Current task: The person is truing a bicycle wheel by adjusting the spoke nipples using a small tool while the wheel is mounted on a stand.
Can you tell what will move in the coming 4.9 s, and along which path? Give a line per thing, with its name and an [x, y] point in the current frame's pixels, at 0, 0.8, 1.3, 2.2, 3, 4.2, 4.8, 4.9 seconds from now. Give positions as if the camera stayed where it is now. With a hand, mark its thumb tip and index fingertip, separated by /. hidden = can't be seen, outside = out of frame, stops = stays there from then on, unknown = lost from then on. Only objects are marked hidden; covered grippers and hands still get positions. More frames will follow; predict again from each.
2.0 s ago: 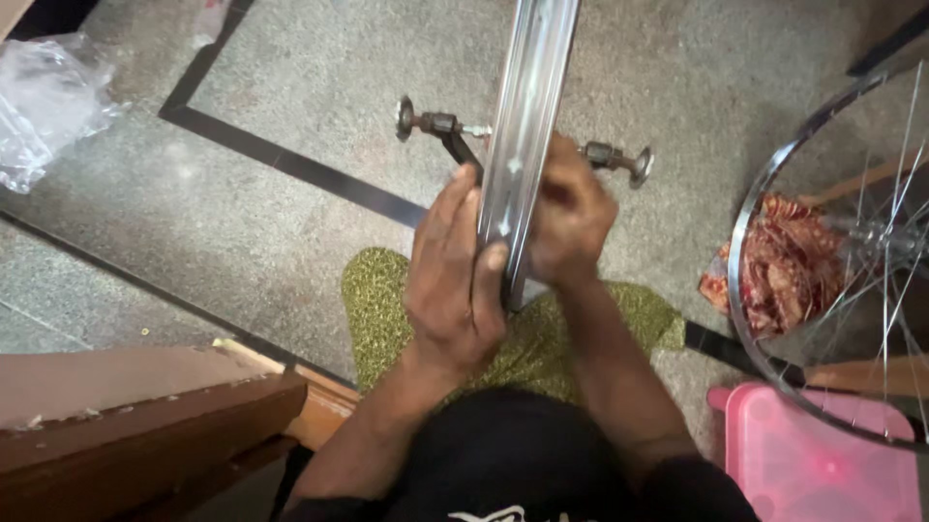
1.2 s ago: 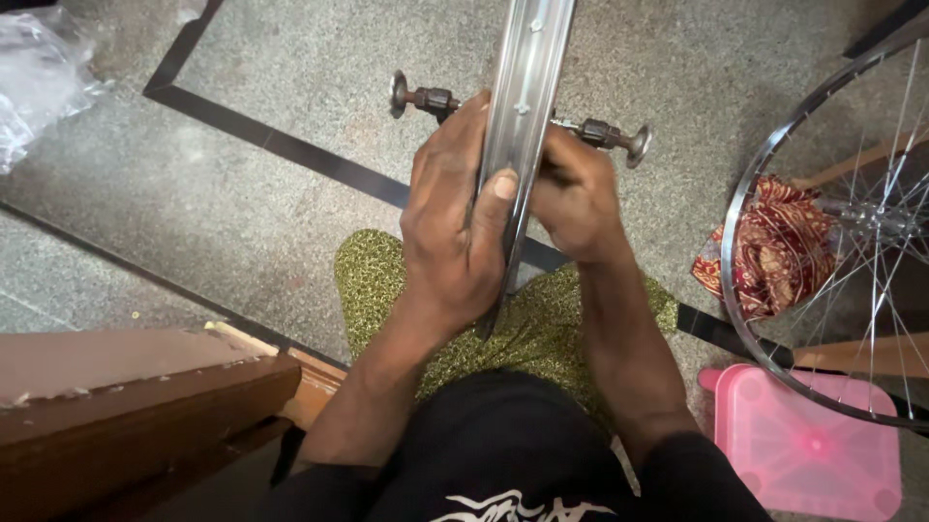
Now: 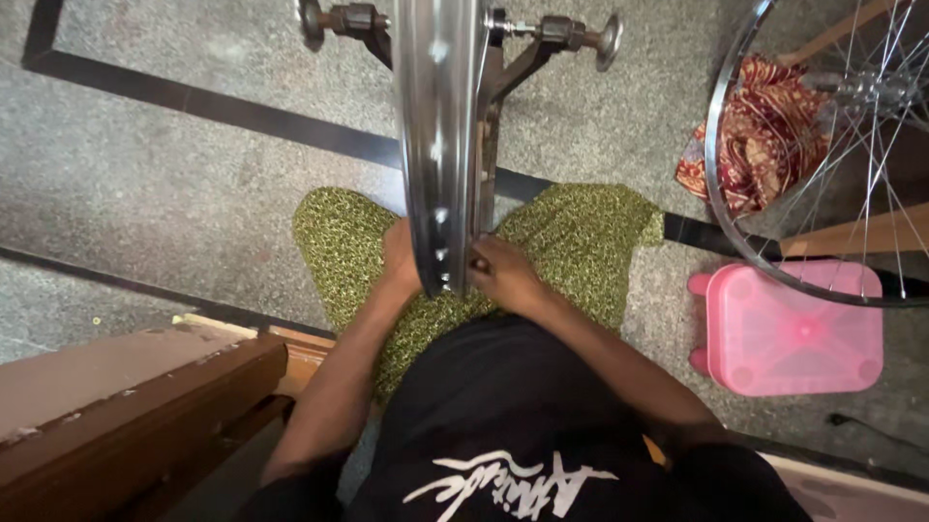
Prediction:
silver spoked bicycle wheel: [441, 94] [432, 106] [425, 115] [408, 134] stops
small ring-shaped spoke key: hidden hidden [531, 191] [519, 234] stops
left hand: [453, 232]/[445, 239] [454, 211]/[450, 215] unknown
right hand: [466, 277]/[463, 254] [463, 248]/[462, 237] [529, 198]/[527, 171] [520, 233]/[513, 221] stops

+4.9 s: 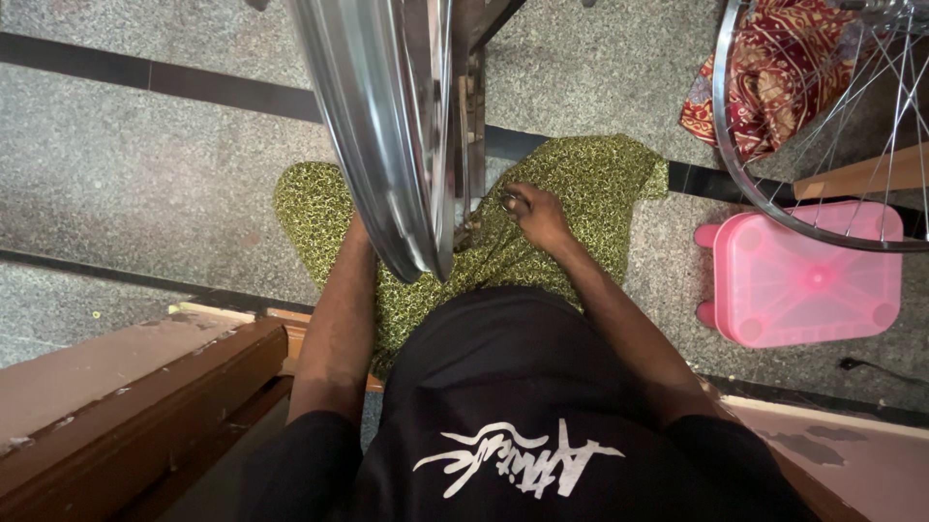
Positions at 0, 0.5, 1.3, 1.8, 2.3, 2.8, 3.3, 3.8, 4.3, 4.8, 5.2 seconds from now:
silver spoked bicycle wheel: [380, 101] [380, 101] [380, 101] [380, 101] [380, 101] [380, 110] [380, 108] [214, 101] hidden hidden hidden
small ring-shaped spoke key: [511, 200] [501, 221] [461, 233] [456, 234] [455, 249] [500, 222] [461, 181] hidden hidden hidden hidden
left hand: [419, 154]/[428, 153] [420, 152]/[427, 151] [419, 149]/[426, 145] [420, 147]/[425, 141] [418, 148]/[423, 140] [423, 182]/[427, 171] [394, 273]/[430, 250] [325, 173]/[313, 60] [253, 177]/[283, 32] [247, 146]/[281, 30] [337, 122]/[280, 22]
right hand: [513, 202]/[507, 190] [502, 219]/[490, 208] [449, 262]/[451, 241] [449, 260]/[454, 242] [450, 270]/[451, 254] [507, 218]/[498, 201] [475, 183]/[475, 171] [422, 101]/[391, 98] [402, 145]/[346, 115] [395, 89]/[413, 79] [405, 99]/[358, 67]

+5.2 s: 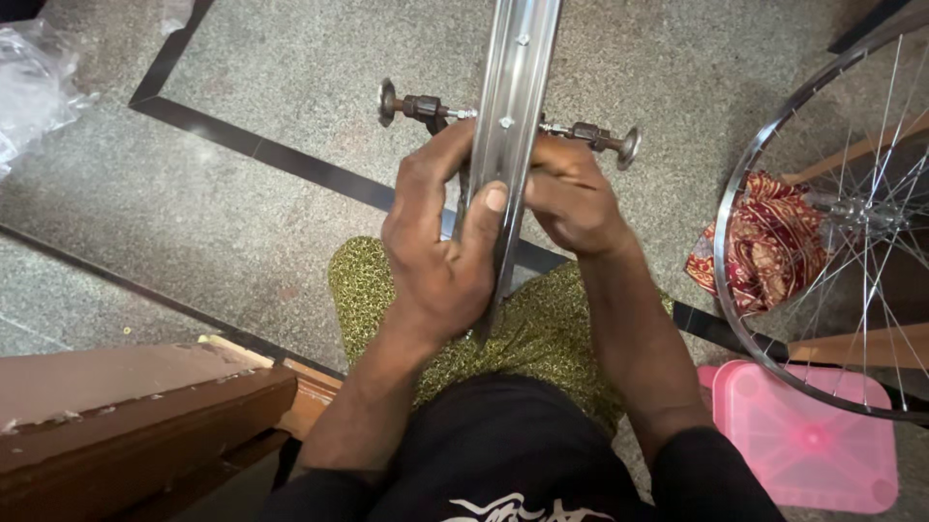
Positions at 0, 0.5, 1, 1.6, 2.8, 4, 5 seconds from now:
silver spoked bicycle wheel: [507, 130] [511, 136] [507, 145] [519, 134] [495, 103] hidden [495, 165]
small ring-shaped spoke key: hidden hidden hidden hidden [527, 219] [564, 243] hidden
left hand: [497, 186]/[479, 132] [499, 186]/[486, 137] [482, 215]/[464, 158] [488, 204]/[499, 154] [481, 179]/[487, 122] unknown
right hand: [519, 186]/[488, 164] [486, 197]/[515, 198] [472, 157]/[478, 133] [532, 170]/[535, 152] [483, 199]/[498, 182] [586, 231]/[578, 234] [556, 301]/[552, 303]

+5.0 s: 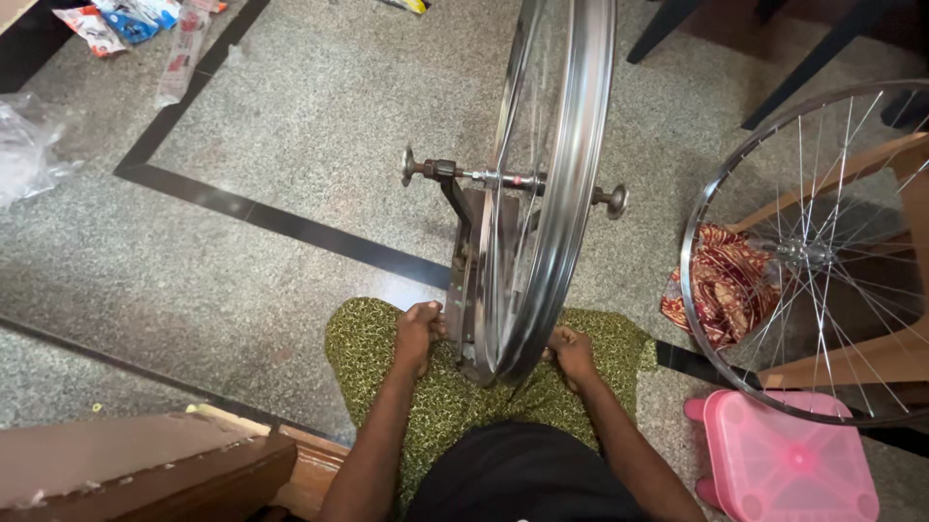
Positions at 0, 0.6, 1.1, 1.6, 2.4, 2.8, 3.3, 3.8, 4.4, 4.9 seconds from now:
silver spoked bicycle wheel: [540, 181] [540, 181] [540, 181] [502, 217] [485, 205] [494, 181] [494, 181] [494, 181] [516, 184] [512, 167]
small ring-shaped spoke key: hidden [538, 332] [532, 337] [529, 338] [625, 229] [585, 167] [573, 170] [586, 200] [569, 275] [592, 370]
left hand: [434, 305]/[442, 307] [435, 329]/[438, 326] [443, 396]/[449, 366] [451, 404]/[452, 376] [464, 388]/[467, 376] [419, 214]/[412, 187] [404, 154]/[397, 173] [411, 180]/[423, 154] [535, 299]/[535, 269] [570, 84]/[555, 72]
right hand: [546, 335]/[543, 337] [539, 322]/[534, 322] [534, 331]/[531, 329] [531, 335]/[527, 330] [615, 215]/[608, 220] [573, 164]/[575, 180] [566, 173]/[564, 189] [582, 174]/[578, 178] [567, 248]/[565, 238] [588, 348]/[581, 345]

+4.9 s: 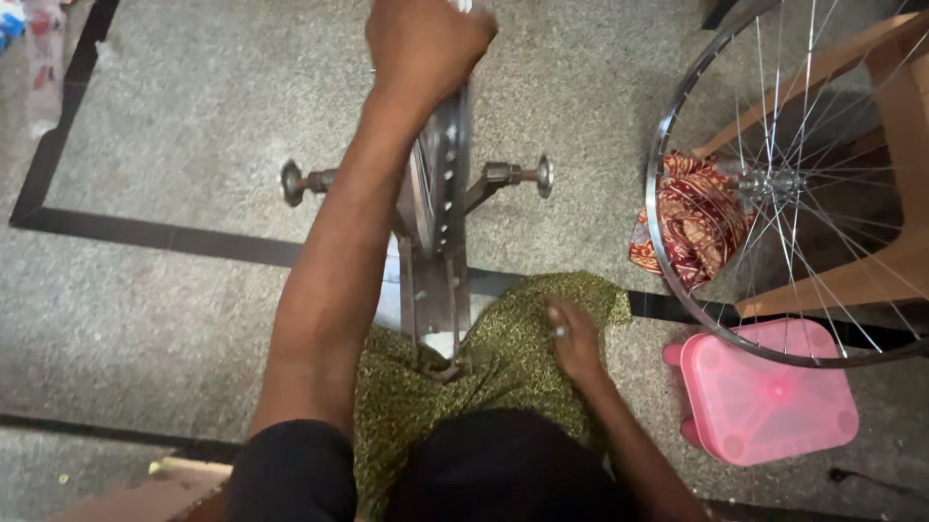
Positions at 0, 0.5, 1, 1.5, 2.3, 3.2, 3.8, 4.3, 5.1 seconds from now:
silver spoked bicycle wheel: [440, 123] [478, 83] [504, 55] [490, 48] stops
silver spoked bicycle wheel: [777, 184] [777, 184] [777, 184] [777, 184] [777, 212] [752, 278] [737, 274] [503, 153] [421, 148]
small ring-shaped spoke key: [559, 331] [560, 358] [562, 356] [595, 332] hidden hidden hidden [450, 187] hidden
metal wheel truing stand: [431, 268] [431, 268] [431, 268] [431, 268] [431, 268] [431, 268] [431, 268] [382, 225] [377, 211]
right hand: [553, 310]/[546, 305] [558, 341]/[554, 336] [559, 337]/[558, 335] [593, 320]/[592, 309] [839, 331]/[824, 311] [676, 333]/[678, 316] [778, 306]/[760, 270] [450, 168]/[437, 173] [417, 180]/[395, 189]

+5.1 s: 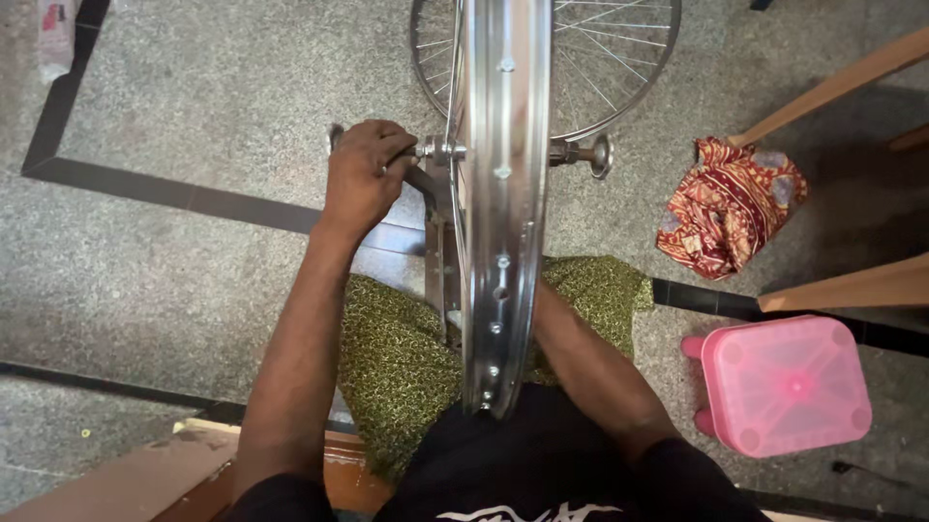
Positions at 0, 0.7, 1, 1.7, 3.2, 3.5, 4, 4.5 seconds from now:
silver spoked bicycle wheel: [501, 167] [522, 167] [530, 166] [505, 167] [402, 175] [398, 178] [390, 175] [402, 175]
metal wheel truing stand: [441, 225] [433, 222] [433, 222] [442, 224] [514, 185] [516, 184] [523, 181] [529, 181]
left hand: [414, 156]/[414, 141] [260, 128]/[315, 169] [272, 126]/[327, 163] [270, 116]/[321, 138] [289, 121]/[322, 171] [288, 129]/[313, 174] [298, 126]/[318, 132] [295, 130]/[329, 157]
right hand: [490, 197]/[465, 204] [507, 196]/[483, 198] [509, 195]/[484, 195] [501, 194]/[477, 190] [475, 200]/[470, 200] [474, 205]/[476, 184] [463, 202]/[464, 202] [480, 201]/[483, 197]

